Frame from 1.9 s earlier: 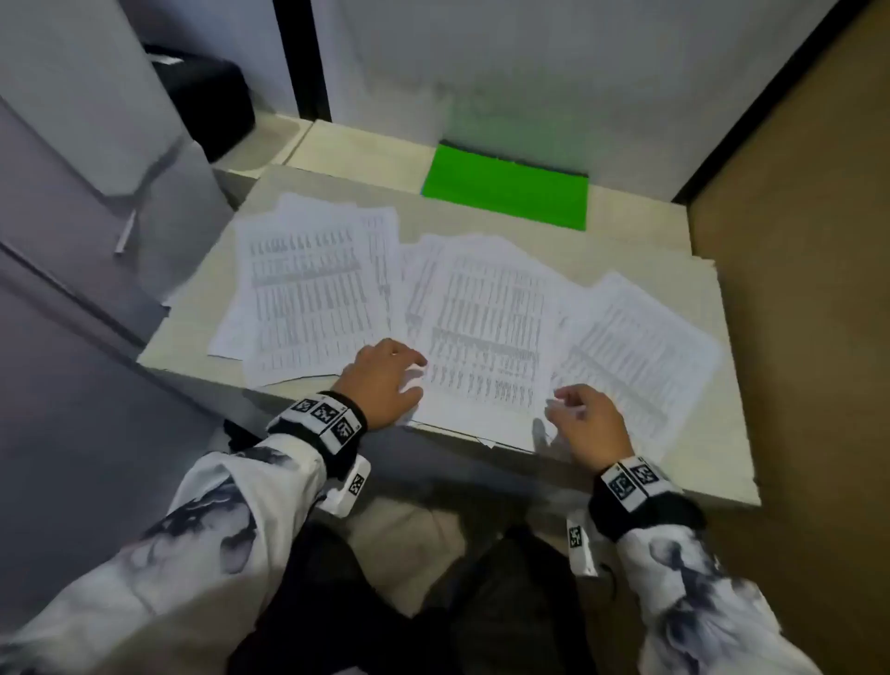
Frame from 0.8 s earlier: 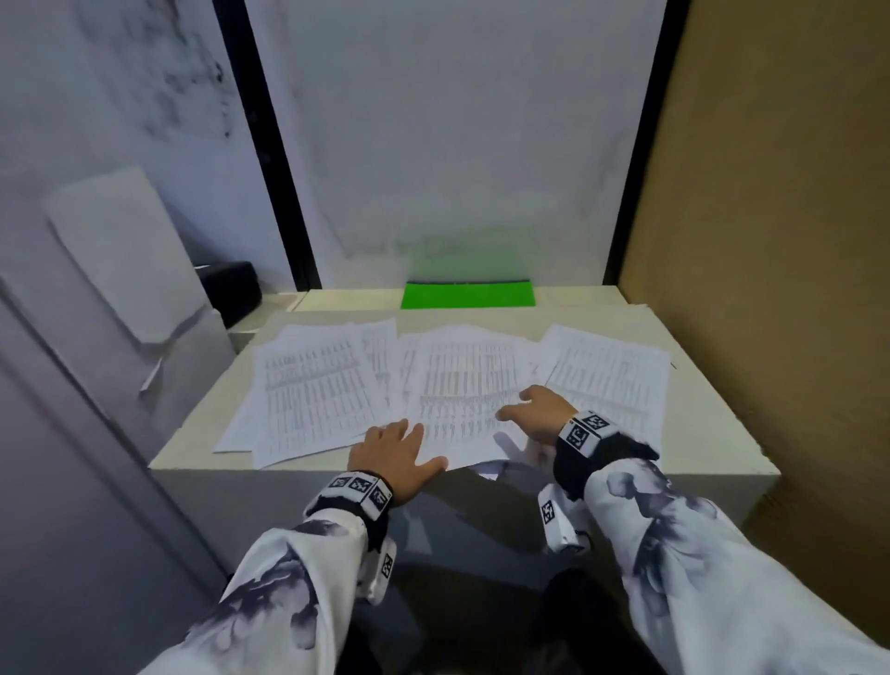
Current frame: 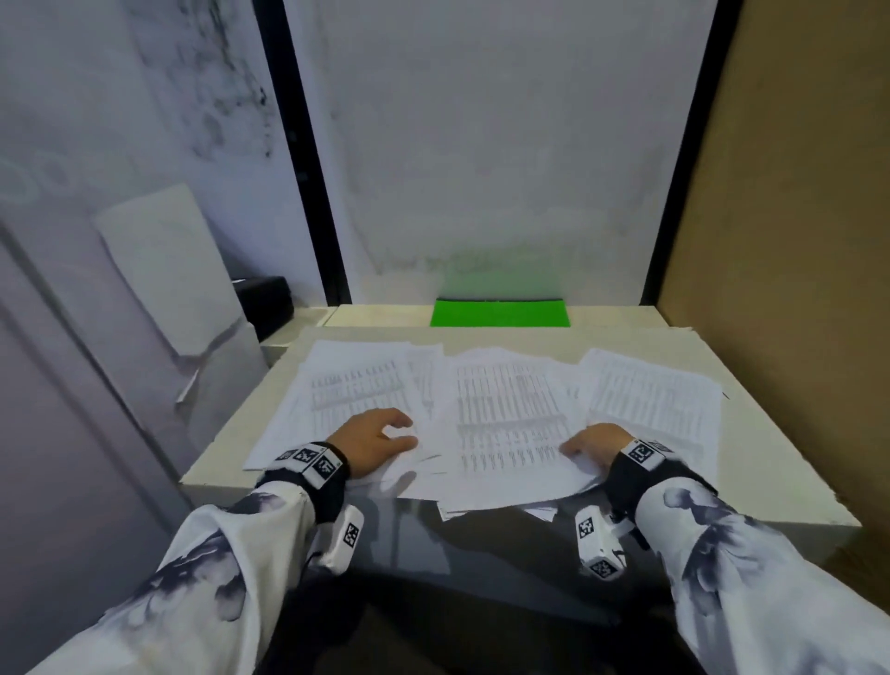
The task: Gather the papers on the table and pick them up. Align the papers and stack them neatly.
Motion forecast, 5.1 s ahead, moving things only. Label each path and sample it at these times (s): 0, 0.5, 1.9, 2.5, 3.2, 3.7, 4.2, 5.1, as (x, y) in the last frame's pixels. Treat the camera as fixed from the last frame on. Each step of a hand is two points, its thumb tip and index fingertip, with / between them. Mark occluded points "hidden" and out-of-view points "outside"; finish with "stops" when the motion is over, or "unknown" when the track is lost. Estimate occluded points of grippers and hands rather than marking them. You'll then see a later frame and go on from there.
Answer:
stack of printed papers: (512, 425) (528, 422) (521, 425) (517, 419) (539, 403) (496, 422) (499, 329) (635, 361)
printed paper sheet: (362, 404) (416, 414) hidden hidden hidden hidden hidden hidden
loose printed paper sheet: hidden hidden hidden hidden hidden hidden (490, 473) (483, 424)
left hand: (416, 440)/(410, 426) (405, 443)/(369, 411) (499, 416)/(458, 395) (467, 448)/(448, 422) (472, 371)/(447, 370) (434, 414)/(441, 375) (456, 328)/(437, 301) (503, 488)/(455, 420)
right hand: (571, 427)/(564, 427) (569, 456)/(564, 449) (567, 448)/(571, 438) (550, 430)/(569, 415) (584, 440)/(572, 386) (554, 449)/(547, 382) (558, 363)/(561, 325) (669, 382)/(666, 364)

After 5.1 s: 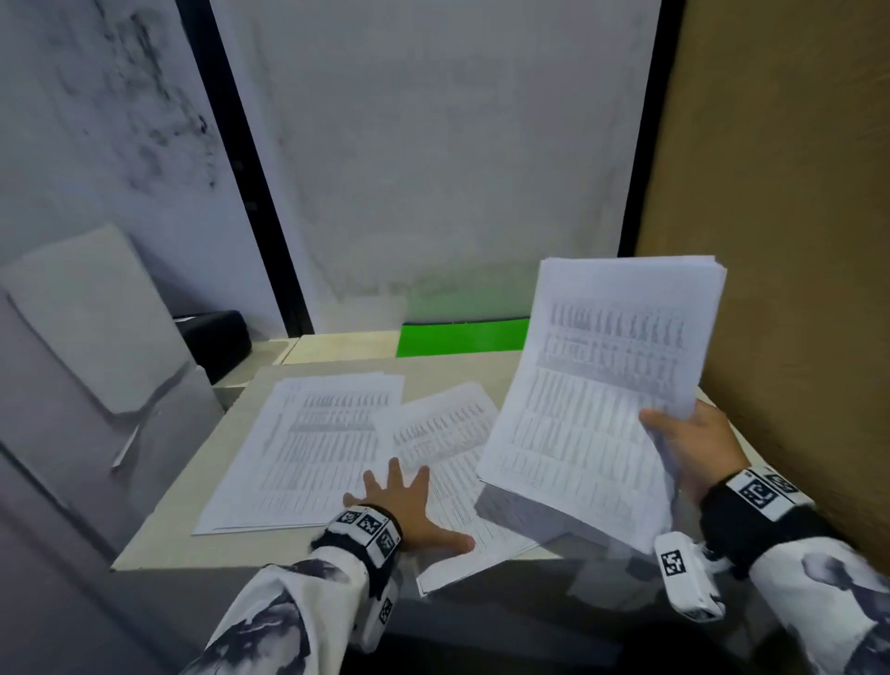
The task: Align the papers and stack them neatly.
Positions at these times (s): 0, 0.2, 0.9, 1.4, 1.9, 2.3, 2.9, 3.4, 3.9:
stack of printed papers: (605, 394) (632, 416) (615, 471) (645, 511) (709, 517) (697, 536) (700, 541) (701, 541) (669, 522)
small pile of printed papers: (635, 435) (635, 435) (635, 435) (635, 435) (610, 421) (613, 409) (613, 403) (616, 403) (551, 345)
loose printed paper sheet: (452, 473) (460, 469) (528, 321) hidden hidden hidden hidden hidden hidden
left hand: (476, 546)/(424, 466) (497, 617)/(472, 480) (462, 343)/(480, 319) (522, 514)/(580, 516) (573, 483)/(519, 427) (561, 473)/(541, 462) (577, 484)/(574, 484) (593, 474)/(578, 465) (498, 371)/(497, 363)
right hand: (641, 416)/(637, 397) (668, 434)/(667, 411) (651, 495)/(642, 473) (716, 472)/(683, 465) (751, 501)/(739, 457) (745, 549)/(734, 500) (736, 555)/(727, 510) (736, 558)/(725, 520) (711, 539)/(704, 503)

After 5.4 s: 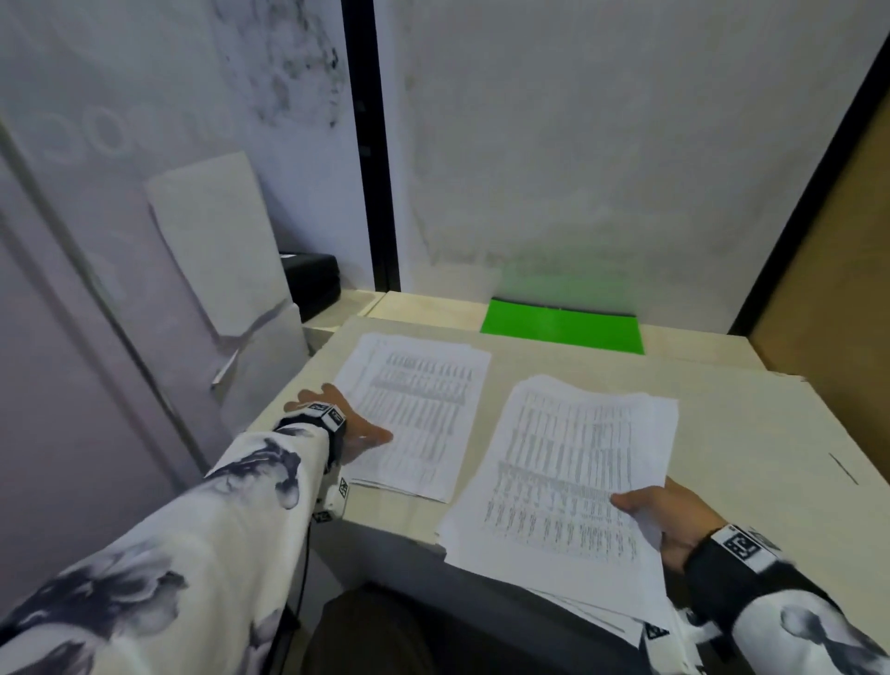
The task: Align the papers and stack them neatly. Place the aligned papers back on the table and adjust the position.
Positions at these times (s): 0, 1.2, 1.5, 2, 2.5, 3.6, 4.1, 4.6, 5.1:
stack of printed papers: (567, 487) (570, 497) (570, 498) (585, 340) (563, 386) (577, 402) (591, 402) (571, 409) (569, 395)
left hand: (394, 436)/(325, 390) (504, 489)/(499, 483) (528, 483)/(486, 471) (511, 330)/(495, 293) (494, 330)/(484, 311) (525, 232)/(484, 305) (568, 321)/(500, 281) (544, 322)/(469, 277) (510, 367)/(486, 328)
right hand: (611, 507)/(600, 474) (645, 440)/(636, 458) (613, 505)/(605, 473) (628, 379)/(629, 340) (640, 378)/(642, 340) (651, 262)/(663, 326) (742, 253)/(727, 332) (626, 385)/(632, 354) (644, 380)/(648, 346)

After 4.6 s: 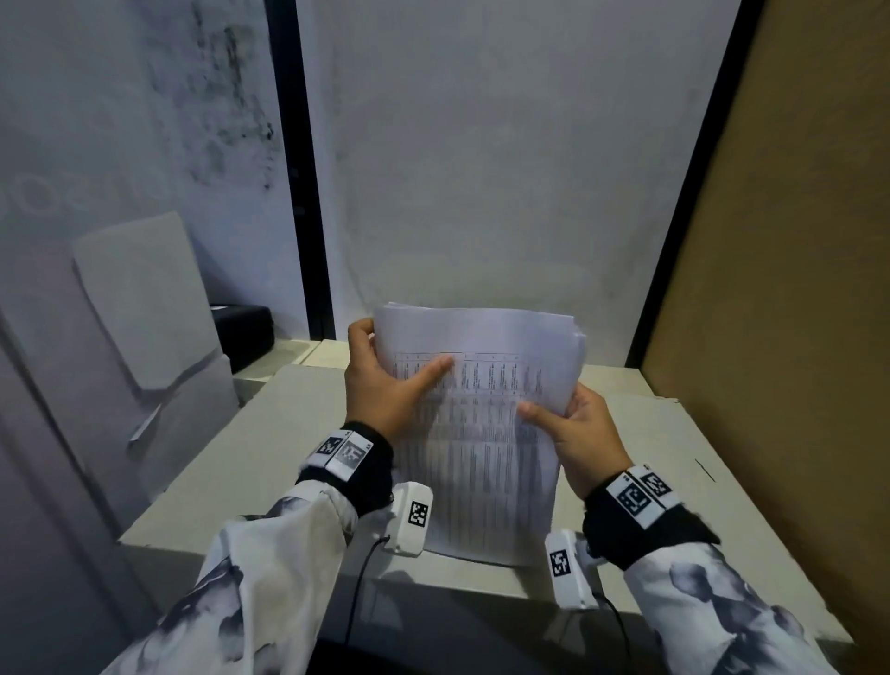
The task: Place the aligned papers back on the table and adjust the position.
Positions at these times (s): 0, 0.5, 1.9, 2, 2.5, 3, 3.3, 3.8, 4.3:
stack of printed papers: (477, 431) (475, 420) (438, 405) (418, 421) (332, 456) (311, 449) (306, 447) (303, 447) (297, 448)
left hand: (449, 360)/(388, 324) (426, 400)/(405, 367) (380, 481)/(384, 457) (352, 470)/(356, 454) (249, 504)/(255, 500) (229, 481)/(235, 472) (228, 480)/(230, 470) (235, 489)/(237, 482) (223, 492)/(218, 483)
right hand: (519, 408)/(525, 383) (532, 403)/(532, 375) (498, 505)/(477, 471) (470, 508)/(449, 469) (373, 515)/(379, 506) (337, 516)/(336, 518) (344, 519)/(334, 508) (334, 514)/(336, 502) (312, 529)/(318, 530)

